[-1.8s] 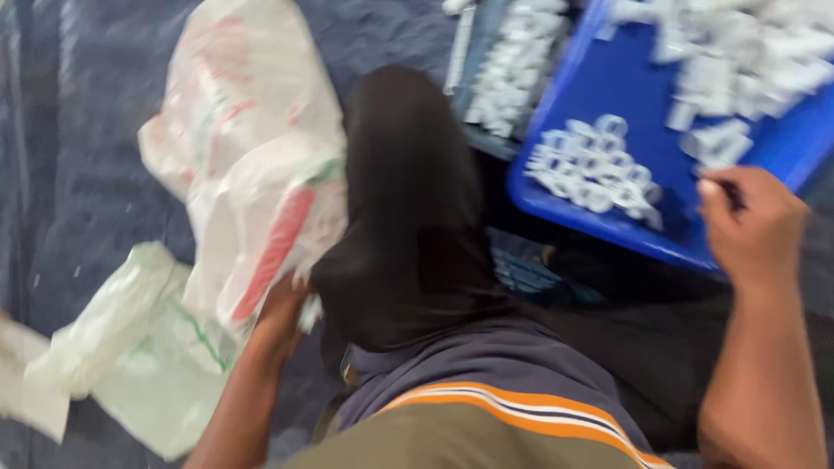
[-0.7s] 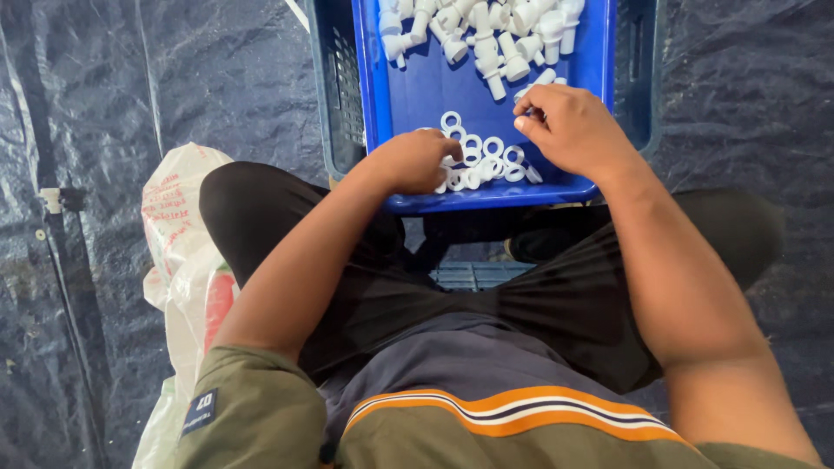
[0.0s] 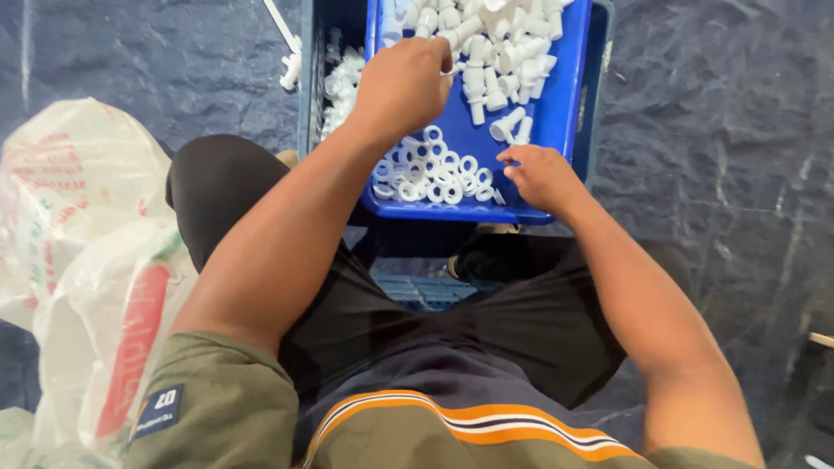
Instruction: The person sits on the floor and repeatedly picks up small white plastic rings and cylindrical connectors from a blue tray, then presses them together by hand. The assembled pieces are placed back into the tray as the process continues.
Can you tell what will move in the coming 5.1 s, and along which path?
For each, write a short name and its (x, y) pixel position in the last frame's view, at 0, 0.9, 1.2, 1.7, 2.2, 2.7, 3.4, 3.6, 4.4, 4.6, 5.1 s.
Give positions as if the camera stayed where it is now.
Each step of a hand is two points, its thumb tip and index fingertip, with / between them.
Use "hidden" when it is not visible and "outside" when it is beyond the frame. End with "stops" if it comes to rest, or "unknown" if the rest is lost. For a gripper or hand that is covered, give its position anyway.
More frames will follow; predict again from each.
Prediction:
white plastic connector: (507, 124) (483, 94) (475, 115) (487, 112) (517, 88) (491, 116) (494, 118) (489, 115) stops
white plastic ring: hidden hidden (443, 98) (388, 54) (470, 79) (465, 111) (479, 102) (472, 99) (461, 104) stops
left hand: (444, 83)/(443, 74) (430, 122)/(432, 118) (444, 108)/(438, 88) (400, 60)/(389, 40) (463, 72)/(469, 55) (460, 96)/(469, 99) (475, 116)/(472, 103) (468, 83)/(462, 75) (466, 60)/(463, 79) (477, 101)/(472, 96) (480, 112)/(473, 105)
right hand: (509, 168)/(503, 154) (475, 119)/(473, 96) (479, 130)/(481, 87) (482, 136)/(475, 104) (514, 107)/(549, 61) (494, 123)/(518, 90) (500, 120)/(521, 92) (501, 120)/(522, 90) (483, 130)/(518, 93) stops

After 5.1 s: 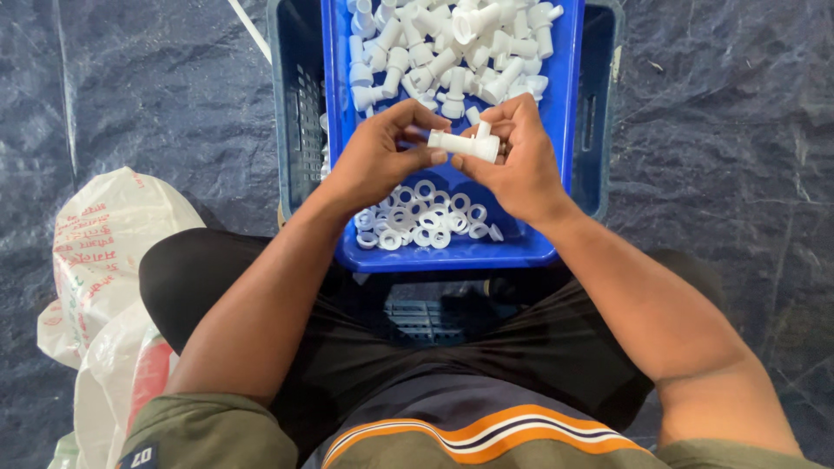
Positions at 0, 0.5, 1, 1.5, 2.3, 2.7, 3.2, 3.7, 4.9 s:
white plastic ring: (434, 139) (433, 145) (444, 142) (442, 142) (443, 146) (444, 160) (443, 161) (437, 156) (437, 152)
left hand: (443, 148)/(439, 139) (437, 142)/(438, 136) (447, 153)/(444, 135) (445, 153)/(441, 131) (445, 158)/(446, 133) (451, 171)/(450, 139) (453, 176)/(446, 146) (447, 164)/(443, 142) (449, 166)/(456, 135)
right hand: (456, 160)/(488, 119) (457, 160)/(484, 119) (468, 154)/(489, 121) (464, 157)/(488, 121) (465, 161)/(490, 122) (466, 158)/(484, 130) (472, 166)/(490, 136) (463, 174)/(486, 142) (473, 152)/(480, 148)

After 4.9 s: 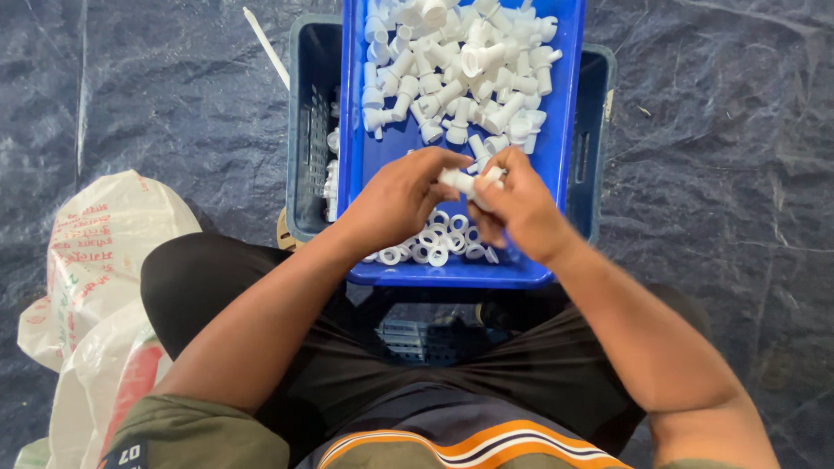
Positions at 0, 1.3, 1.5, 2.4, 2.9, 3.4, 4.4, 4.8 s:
white plastic connector: (472, 185) (334, 148) hidden hidden hidden hidden hidden hidden
white plastic connector: (478, 150) (478, 150) (478, 150) (472, 162) (474, 158) (456, 164) (466, 173) (470, 177)
white plastic ring: hidden hidden hidden hidden (429, 149) (431, 159) (440, 164) (443, 168)
left hand: (459, 191)/(467, 162) (328, 154)/(307, 132) (313, 148)/(308, 141) (405, 184)/(408, 173) (432, 152)/(443, 136) (426, 166)/(451, 139) (438, 166)/(446, 155) (440, 176)/(450, 157)
right hand: (483, 179)/(488, 175) (475, 205)/(485, 181) (469, 210)/(473, 187) (475, 176)/(466, 164) (468, 179)/(478, 152) (456, 185)/(458, 162) (459, 189)/(470, 167) (463, 189)/(470, 175)

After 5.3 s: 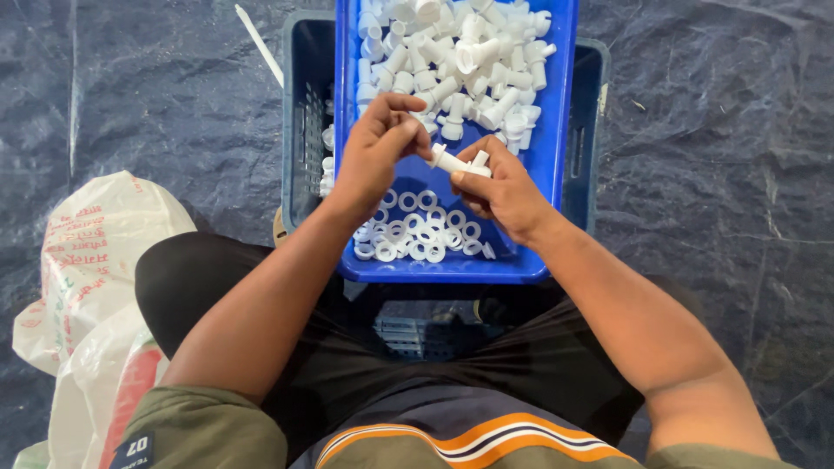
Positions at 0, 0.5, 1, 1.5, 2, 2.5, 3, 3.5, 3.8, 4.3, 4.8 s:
white plastic connector: (461, 164) (460, 166) (465, 168) (478, 172) (476, 170) (477, 175) (473, 175) (470, 172) (469, 180) stops
white plastic ring: (437, 155) (435, 158) (440, 159) (454, 160) (453, 156) (457, 164) (450, 165) (449, 164) (453, 176) stops
left hand: (418, 133)/(430, 116) (428, 140)/(438, 139) (430, 140)/(440, 137) (445, 166)/(447, 148) (447, 163)/(446, 145) (454, 174)/(451, 148) (452, 167)/(448, 157) (451, 167)/(445, 159) (454, 186)/(449, 162) (450, 196)/(448, 162) (451, 187)/(444, 173)
right hand: (456, 176)/(464, 163) (456, 179)/(464, 167) (459, 181)/(466, 165) (469, 186)/(477, 170) (469, 177)/(473, 164) (467, 184)/(478, 165) (465, 183)/(474, 166) (466, 173)/(475, 164) (477, 162)/(473, 165) (472, 169)/(470, 174) (465, 179)/(470, 177)

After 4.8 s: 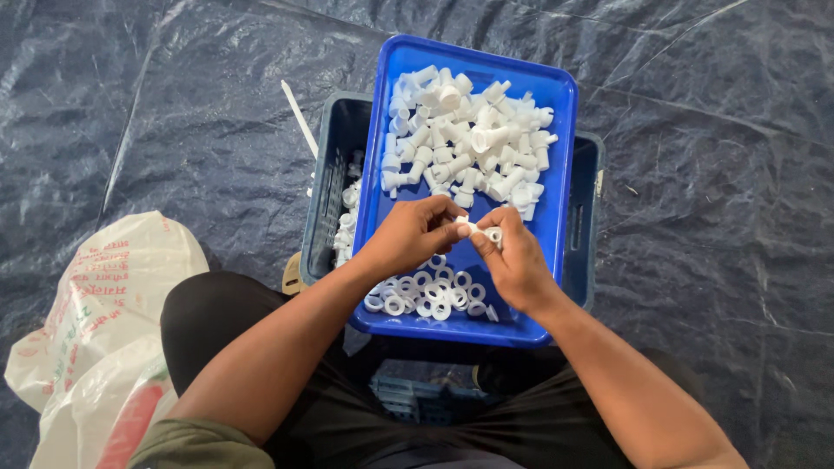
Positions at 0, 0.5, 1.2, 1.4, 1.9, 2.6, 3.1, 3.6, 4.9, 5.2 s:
white plastic connector: (481, 233) (486, 230) (425, 205) (352, 184) hidden hidden hidden hidden hidden hidden
white plastic connector: hidden hidden hidden hidden (498, 243) (486, 243) (479, 217) (489, 219) (489, 219) (482, 220)
left hand: (467, 236)/(461, 224) (472, 235)/(461, 224) (430, 222)/(428, 193) (356, 192)/(339, 172) (401, 217)/(399, 197) (439, 250)/(446, 250) (447, 205)/(459, 191) (453, 201)/(440, 199) (469, 228)/(463, 204) (457, 184)/(454, 182)
right hand: (481, 231)/(485, 229) (481, 230)/(489, 226) (489, 223)/(482, 221) (471, 257)/(483, 235) (503, 236)/(503, 218) (489, 243)/(480, 231) (493, 239)/(484, 211) (488, 233)/(489, 214) (493, 217)/(492, 207) (483, 223)/(484, 211)

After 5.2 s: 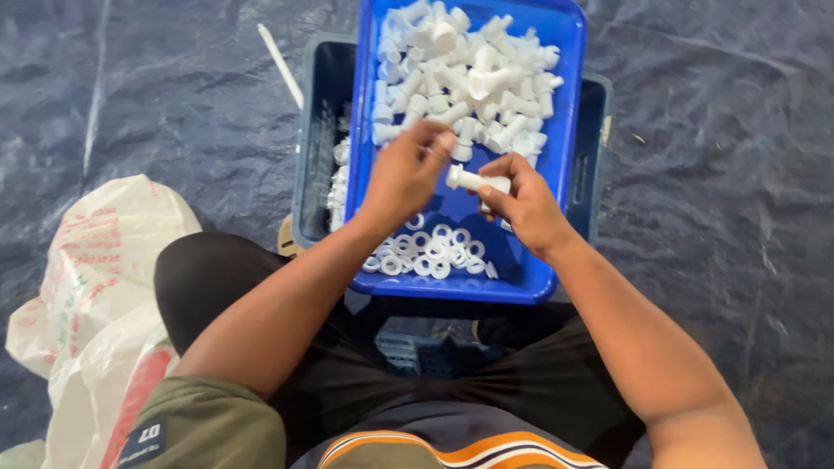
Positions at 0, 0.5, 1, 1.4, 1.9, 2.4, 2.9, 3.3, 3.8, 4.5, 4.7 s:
white plastic connector: (480, 182) (486, 193) (496, 193) (494, 194) (486, 196) (491, 195) (483, 195) (483, 196) (487, 196) (483, 194) (483, 188)
white plastic ring: (453, 176) (462, 183) (472, 182) (469, 184) (467, 187) (470, 186) (468, 187) (467, 186) (470, 182) (466, 187) (468, 178)
left hand: (452, 144)/(449, 142) (470, 164)/(458, 170) (479, 172)/(476, 180) (475, 181)/(468, 185) (477, 211)/(478, 178) (474, 196)/(472, 179) (473, 204)/(473, 177) (468, 204)/(471, 180) (472, 197)/(468, 174) (467, 203)/(475, 178) (473, 192)/(464, 169)
right hand: (480, 186)/(482, 173) (485, 203)/(491, 185) (495, 199)/(500, 184) (495, 197)/(499, 182) (493, 193)/(494, 182) (494, 194)/(495, 183) (494, 193)/(490, 184) stops

